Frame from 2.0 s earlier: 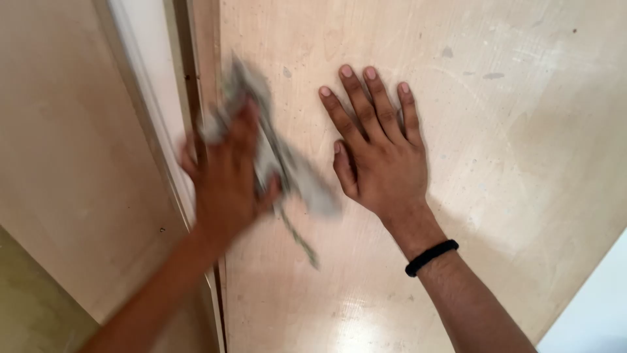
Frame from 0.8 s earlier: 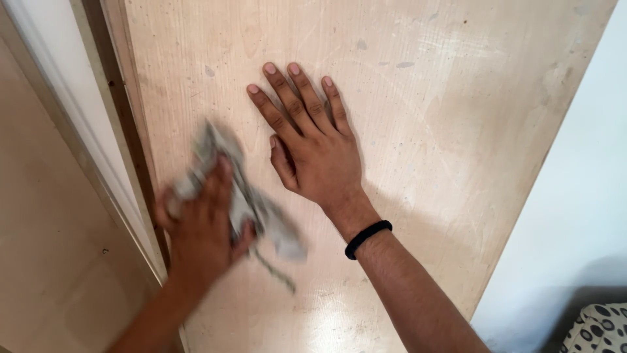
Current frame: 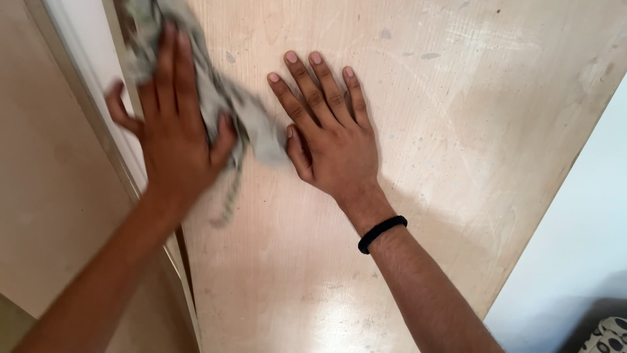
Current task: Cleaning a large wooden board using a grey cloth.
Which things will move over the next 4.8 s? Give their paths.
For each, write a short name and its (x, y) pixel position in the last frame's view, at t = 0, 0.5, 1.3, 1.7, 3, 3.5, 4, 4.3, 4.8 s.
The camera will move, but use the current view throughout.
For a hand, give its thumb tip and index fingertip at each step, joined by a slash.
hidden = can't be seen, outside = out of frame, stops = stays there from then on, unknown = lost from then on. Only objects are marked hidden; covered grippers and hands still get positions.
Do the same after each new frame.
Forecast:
grey cloth: (201, 88) (231, 146) (241, 19) (292, 165) (296, 30) (301, 50) (297, 62) outside outside
left hand: (230, 114)/(185, 46) (250, 169)/(218, 112) (262, 36)/outside (298, 194)/(292, 133) (304, 79)/outside (309, 90)/outside (280, 62)/outside outside outside
right hand: (292, 122)/(273, 75) (296, 125)/(273, 76) outside outside outside outside outside outside outside

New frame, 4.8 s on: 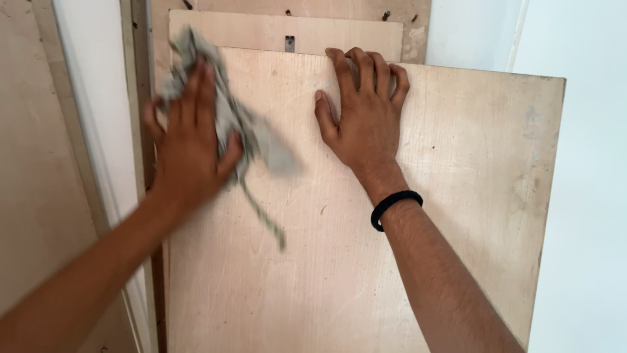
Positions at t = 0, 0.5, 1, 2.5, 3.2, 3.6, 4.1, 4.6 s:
grey cloth: (218, 113) (267, 134) (283, 127) (298, 219) (287, 204) (260, 135) (241, 112) (212, 93)
left hand: (236, 133)/(204, 69) (278, 159)/(261, 97) (303, 161)/(283, 100) (294, 247)/(305, 191) (286, 236)/(293, 178) (281, 165)/(258, 105) (264, 153)/(239, 89) (231, 117)/(198, 53)
right hand: (320, 93)/(334, 50) (319, 93)/(333, 48) (318, 95)/(333, 52) (322, 101)/(339, 57) (322, 138)/(333, 88) (318, 141)/(331, 90) (320, 142)/(333, 90) (323, 141)/(335, 90)

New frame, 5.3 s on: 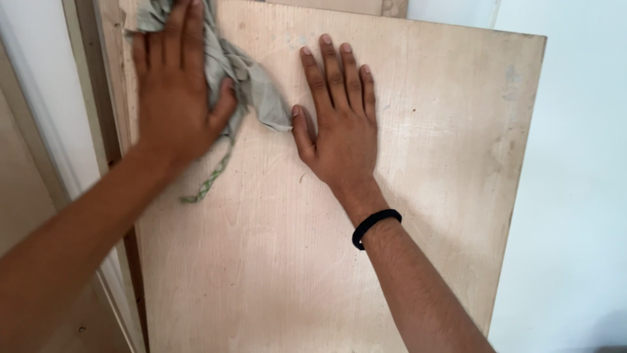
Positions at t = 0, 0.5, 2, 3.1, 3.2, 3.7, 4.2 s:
grey cloth: (216, 64) (229, 78) (311, 119) (344, 148) (350, 141) (341, 180) (348, 111)
left hand: (230, 81)/(191, 7) (245, 112)/(219, 38) (291, 118)/(286, 28) (279, 94)/(262, 24) (286, 131)/(286, 63) (279, 151)/(291, 93) (267, 142)/(285, 89)
right hand: (299, 103)/(308, 49) (302, 103)/(307, 49) (333, 90)/(358, 39) (327, 152)/(348, 100) (330, 163)/(343, 109) (324, 204)/(327, 152) (333, 127)/(346, 70)

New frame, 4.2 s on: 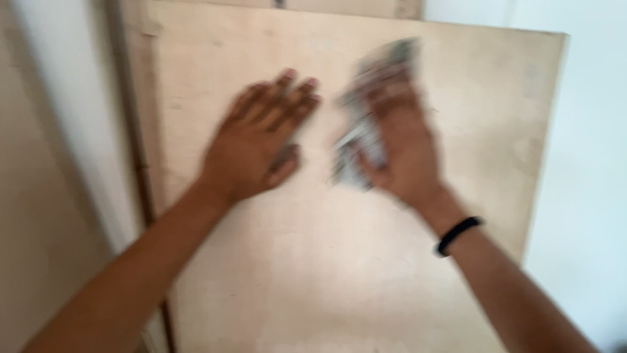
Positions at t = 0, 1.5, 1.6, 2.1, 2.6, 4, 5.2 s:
grey cloth: (370, 116) (407, 107) (423, 86) (406, 125) (370, 174) (517, 140) (498, 137)
left hand: (293, 147)/(311, 96) (291, 144)/(313, 104) (292, 142)/(316, 103) (292, 141)/(316, 100) (293, 141)/(317, 101) (297, 139)/(319, 105) (329, 130)/(349, 85)
right hand: (356, 132)/(369, 77) (390, 138)/(387, 88) (413, 99)/(419, 48) (394, 148)/(393, 101) (363, 198)/(348, 155) (504, 148)/(534, 106) (477, 148)/(500, 106)

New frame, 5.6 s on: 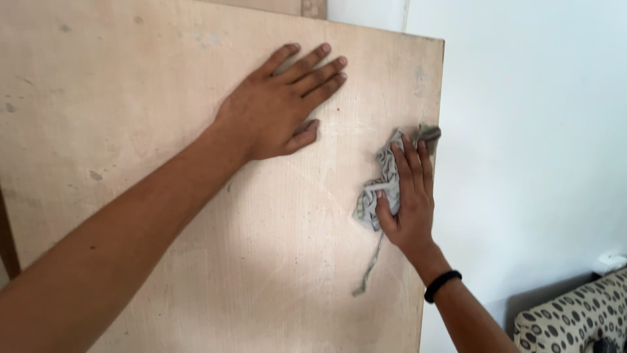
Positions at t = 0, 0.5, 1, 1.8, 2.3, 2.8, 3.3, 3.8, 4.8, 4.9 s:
grey cloth: (394, 178) (390, 193) (387, 153) (399, 205) (363, 231) (393, 174) (406, 144) (392, 183) (312, 211) (323, 228)
left hand: (317, 126)/(340, 75) (318, 121)/(341, 70) (320, 123)/(342, 74) (316, 121)/(337, 72) (317, 121)/(339, 75) (319, 118)/(343, 73) (322, 119)/(345, 74) (323, 118)/(347, 73) (313, 119)/(336, 77) (303, 123)/(328, 81)
right hand: (383, 186)/(397, 143) (380, 203)/(399, 160) (379, 163)/(397, 117) (387, 221)/(399, 175) (352, 246)/(356, 199) (380, 185)/(403, 142) (395, 152)/(421, 108) (377, 198)/(394, 151) (301, 230)/(313, 178) (314, 248)/(321, 197)

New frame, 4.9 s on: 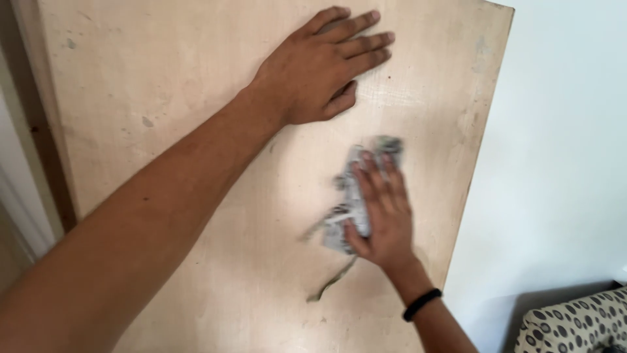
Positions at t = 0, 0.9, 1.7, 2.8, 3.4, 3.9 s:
grey cloth: (359, 194) (373, 109) (304, 90) (295, 191) (283, 150) outside
left hand: (350, 85)/(385, 41) outside/(193, 1) (219, 15)/outside (211, 17)/outside (209, 17)/outside (198, 12)/outside
right hand: (347, 213)/(360, 163) (360, 119)/(391, 73) (290, 100)/(319, 45) (278, 209)/(294, 157) (269, 168)/(281, 113) outside

